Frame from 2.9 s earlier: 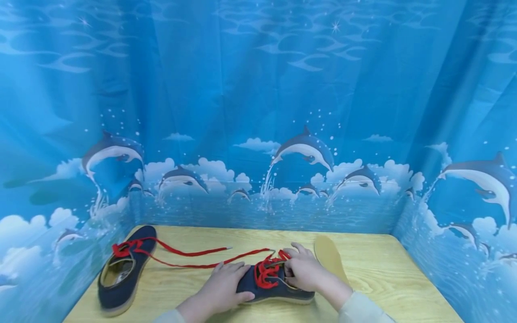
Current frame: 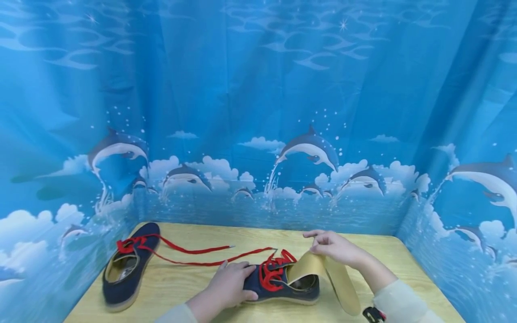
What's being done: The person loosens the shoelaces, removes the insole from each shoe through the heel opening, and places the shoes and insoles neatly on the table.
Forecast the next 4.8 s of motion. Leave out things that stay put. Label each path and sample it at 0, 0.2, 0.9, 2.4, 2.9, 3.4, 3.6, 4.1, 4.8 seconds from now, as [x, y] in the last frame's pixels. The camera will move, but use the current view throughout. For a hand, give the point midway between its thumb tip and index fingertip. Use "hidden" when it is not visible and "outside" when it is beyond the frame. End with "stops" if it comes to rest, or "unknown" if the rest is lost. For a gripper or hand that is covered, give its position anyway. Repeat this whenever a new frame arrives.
tan insole: [307, 267] [322, 264] [352, 263] hidden hidden [374, 276] stops
right hand: [313, 253] [321, 253] [352, 247] unknown

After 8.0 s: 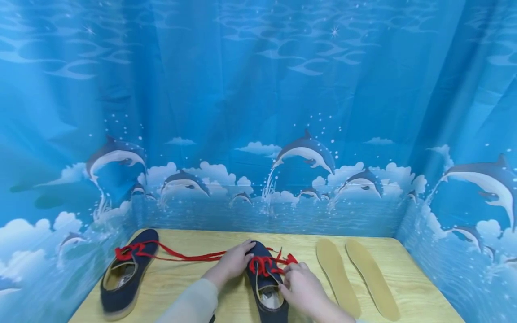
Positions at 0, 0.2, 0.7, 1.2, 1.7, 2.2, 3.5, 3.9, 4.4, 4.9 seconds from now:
navy sneaker with red laces: [267, 282] [264, 281] [262, 279] [262, 278] [259, 279] [258, 279] [220, 277] [206, 276] [180, 276] [169, 274]
left hand: [255, 249] [256, 248] [254, 246] [257, 248] [281, 272] [272, 276] [229, 278] [215, 279] [191, 278] [178, 275]
right hand: [282, 290] [279, 289] [275, 288] [290, 281] [302, 279] [312, 278] [321, 278] stops

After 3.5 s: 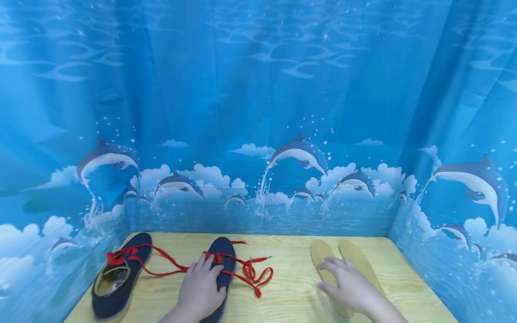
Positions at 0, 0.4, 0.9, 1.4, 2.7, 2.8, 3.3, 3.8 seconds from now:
navy sneaker with red laces: [214, 279] [201, 279] [174, 279] [162, 277] [158, 279] stops
left hand: [224, 280] [210, 281] [185, 281] [172, 279] [222, 270] [226, 270] [241, 268] [249, 260]
right hand: [315, 278] [317, 278] [316, 277] [318, 276] [324, 273] [322, 273] [313, 270] [306, 263]

